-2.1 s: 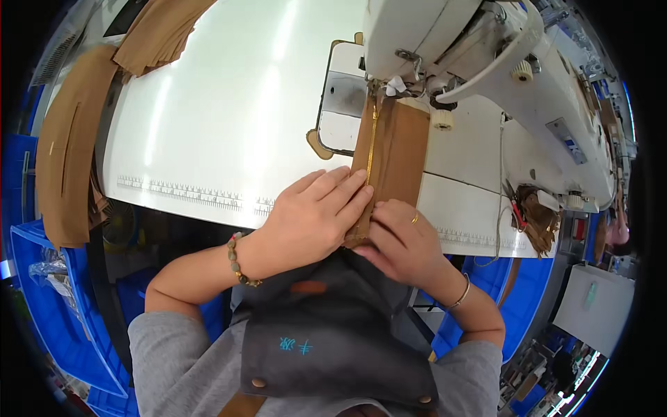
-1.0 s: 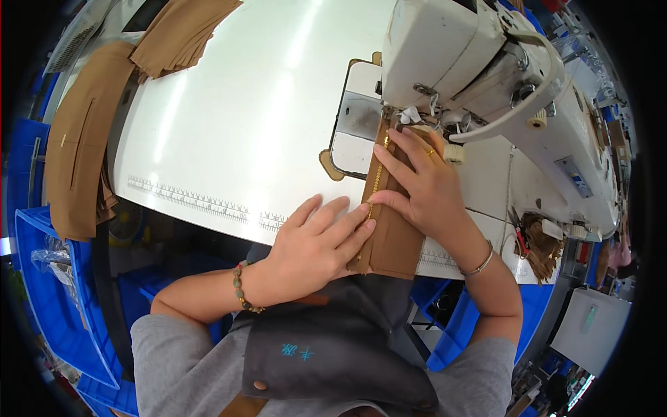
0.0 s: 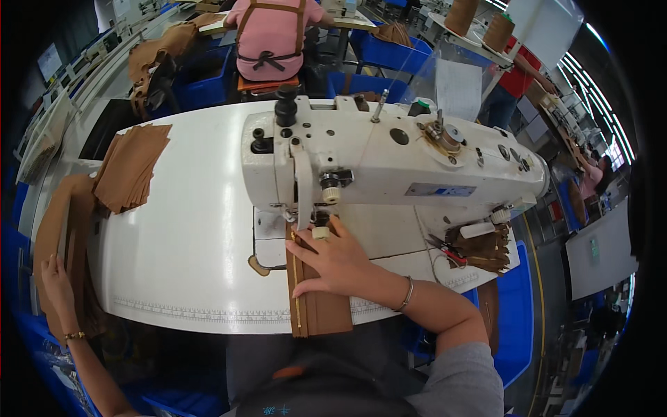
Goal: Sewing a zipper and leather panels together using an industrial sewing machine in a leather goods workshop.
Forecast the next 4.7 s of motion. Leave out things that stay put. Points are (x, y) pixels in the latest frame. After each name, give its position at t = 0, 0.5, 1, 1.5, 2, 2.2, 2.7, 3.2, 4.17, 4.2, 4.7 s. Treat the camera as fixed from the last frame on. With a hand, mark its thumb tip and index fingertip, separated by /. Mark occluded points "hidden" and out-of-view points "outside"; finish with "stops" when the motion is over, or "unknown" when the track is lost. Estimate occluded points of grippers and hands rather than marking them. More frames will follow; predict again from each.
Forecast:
brown strip with gold zipper: (318, 284) (317, 283) (307, 313) (308, 312) (308, 313) (306, 311) (303, 275) (302, 275) stops
brown leather panel with slot: (63, 250) (233, 309) (278, 305) (272, 298) (271, 298) (270, 294) (266, 277) (262, 276) (260, 275) (260, 275) (261, 270)
left hand: (57, 257)/(56, 258) (249, 342)/(258, 286) (292, 272)/(299, 236) (290, 262)/(290, 229) (289, 256)/(288, 228) (285, 251)/(287, 225) (281, 213)/(279, 193) (282, 260)/(288, 230) (288, 255)/(289, 231) (289, 256)/(289, 232) (291, 263)/(286, 234)
right hand: (294, 298)/(292, 243) (296, 296)/(292, 243) (300, 297)/(292, 235) (302, 299)/(297, 241) (301, 298)/(299, 243) (301, 295)/(299, 245) (303, 297)/(299, 243) (302, 297)/(297, 243) (324, 267)/(314, 249) (328, 264)/(320, 248) (305, 279)/(299, 237)

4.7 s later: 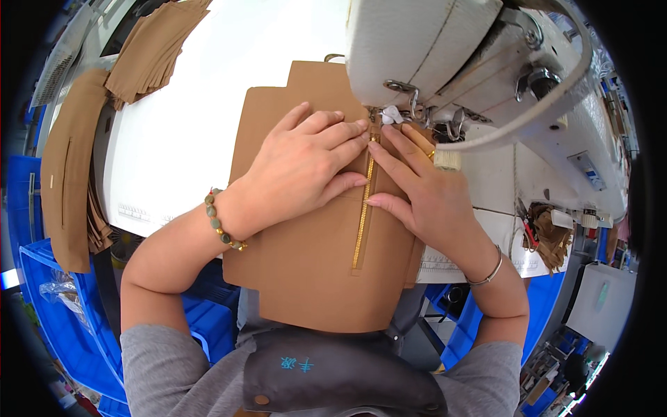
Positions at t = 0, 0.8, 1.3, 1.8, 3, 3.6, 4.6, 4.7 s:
brown strip with gold zipper: (365, 206) (367, 201) (369, 195) (368, 197) (367, 199) (370, 188) (369, 176) (369, 175)
brown leather panel with slot: (325, 193) (329, 192) (329, 189) (329, 192) (328, 193) (330, 183) (332, 171) (332, 170)
left hand: (357, 181)/(359, 140) (360, 174)/(361, 136) (362, 171)/(363, 131) (361, 176)/(361, 136) (359, 216)/(368, 156) (361, 199)/(371, 142) (338, 296)/(356, 232) (332, 286)/(355, 242)
right hand: (370, 205)/(376, 148) (371, 199)/(373, 142) (446, 132)/(448, 117) (464, 123)/(459, 119) (370, 196)/(377, 147) (373, 181)/(378, 133) (410, 208)/(418, 179) (424, 233)/(430, 220)

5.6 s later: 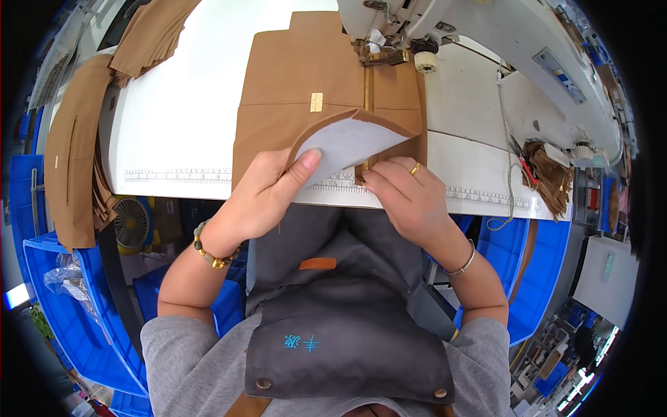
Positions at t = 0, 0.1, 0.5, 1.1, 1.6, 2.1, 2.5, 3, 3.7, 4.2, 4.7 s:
brown strip with gold zipper: (369, 104) (369, 104) (368, 112) (367, 113) (367, 116) (367, 114) (366, 114) (368, 115) (369, 84) (367, 79) (367, 76)
brown leather panel with slot: (331, 107) (331, 107) (332, 109) (330, 110) (331, 111) (332, 111) (330, 112) (329, 113) (330, 76) (330, 68) (331, 57)
left hand: (316, 149)/(315, 165) (317, 151)/(313, 170) (342, 212)/(363, 173) (341, 228)/(361, 186) (348, 222)/(357, 186) (354, 191)/(360, 120) (355, 193)/(355, 120) (355, 192)/(361, 118) (359, 143)/(361, 76) (359, 144)/(355, 94) (355, 121)/(357, 79)
right hand: (373, 191)/(370, 175) (374, 191)/(371, 175) (371, 215)/(373, 187) (378, 225)/(381, 204) (369, 204)/(370, 180) (374, 198)/(374, 170) (366, 163)/(366, 117) (375, 178)/(379, 123) (376, 143)/(379, 93) (377, 145)/(376, 106) (373, 127)/(374, 95)

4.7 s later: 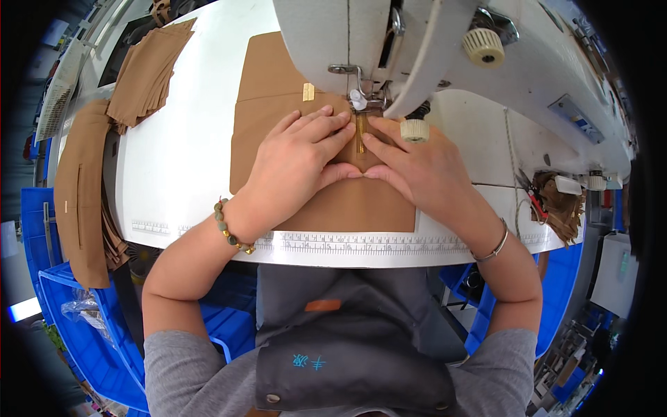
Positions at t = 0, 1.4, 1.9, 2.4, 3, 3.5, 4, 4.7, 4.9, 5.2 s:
brown leather panel with slot: (321, 102) (300, 91) (297, 86) (294, 82) (293, 77) (294, 74) (306, 69) stops
left hand: (351, 172)/(350, 124) (354, 166)/(350, 123) (355, 179)/(356, 132) (356, 176)/(355, 127) (359, 166)/(358, 119) (360, 166)/(359, 118) (362, 166)/(357, 121) stops
right hand: (370, 176)/(370, 142) (374, 161)/(380, 143) (381, 159)/(375, 128) (373, 163)/(372, 129) (375, 157)/(374, 119) (376, 157)/(378, 128) unknown

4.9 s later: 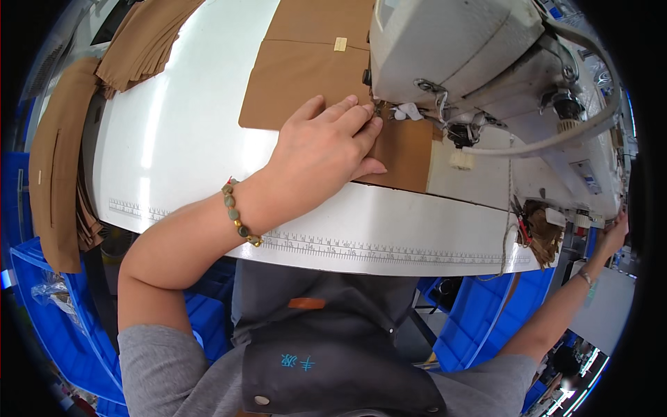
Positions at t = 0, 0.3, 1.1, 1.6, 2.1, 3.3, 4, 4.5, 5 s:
brown strip with gold zipper: hidden hidden (438, 133) (443, 133) (444, 133) (495, 175) (436, 164) (400, 148) (412, 149)
brown leather panel with slot: (336, 58) (335, 58) (431, 141) (431, 144) (436, 142) (468, 165) (439, 146) (452, 138) (424, 129)
left hand: (374, 168)/(374, 122) (375, 167)/(375, 121) (321, 181)/(357, 163) (333, 181)/(355, 167) (369, 191)/(380, 167) (404, 168)/(446, 148) (354, 169)/(385, 142) (359, 152)/(378, 140) (340, 138)/(348, 126)

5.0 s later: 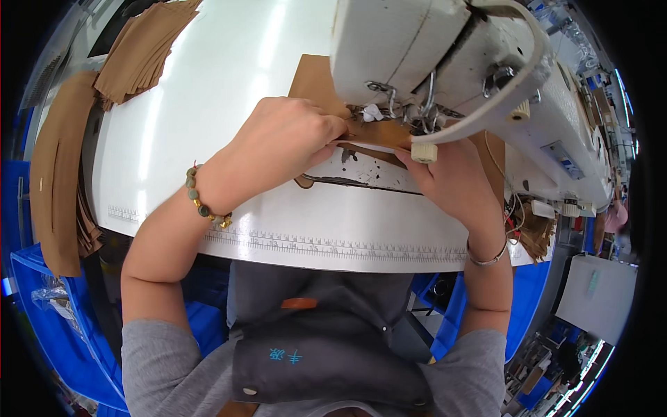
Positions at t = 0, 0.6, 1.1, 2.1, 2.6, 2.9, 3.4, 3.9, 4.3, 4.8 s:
brown strip with gold zipper: (390, 150) (403, 151) (401, 154) (402, 151) (450, 169) hidden hidden hidden hidden hidden
brown leather panel with slot: (401, 130) (401, 134) (401, 135) (396, 131) (398, 129) (397, 126) (379, 116) (378, 116) (377, 115) (374, 125)
left hand: (320, 144)/(328, 132) (326, 145)/(342, 131) (325, 139)/(335, 133) (313, 152)/(339, 133) (295, 171)/(303, 152) (285, 156)/(293, 131) (358, 76)/(365, 62) (356, 78)/(361, 65) (359, 75)/(362, 66) (284, 42)/(279, 26)
right hand: (408, 162)/(412, 157) (364, 195)/(355, 174) (377, 169)/(364, 140) (374, 203)/(355, 183) (377, 178)/(370, 140) (382, 168)/(373, 137) (384, 159)/(375, 137) (383, 164)/(374, 142) (382, 165)/(372, 141) (365, 187)/(370, 142)

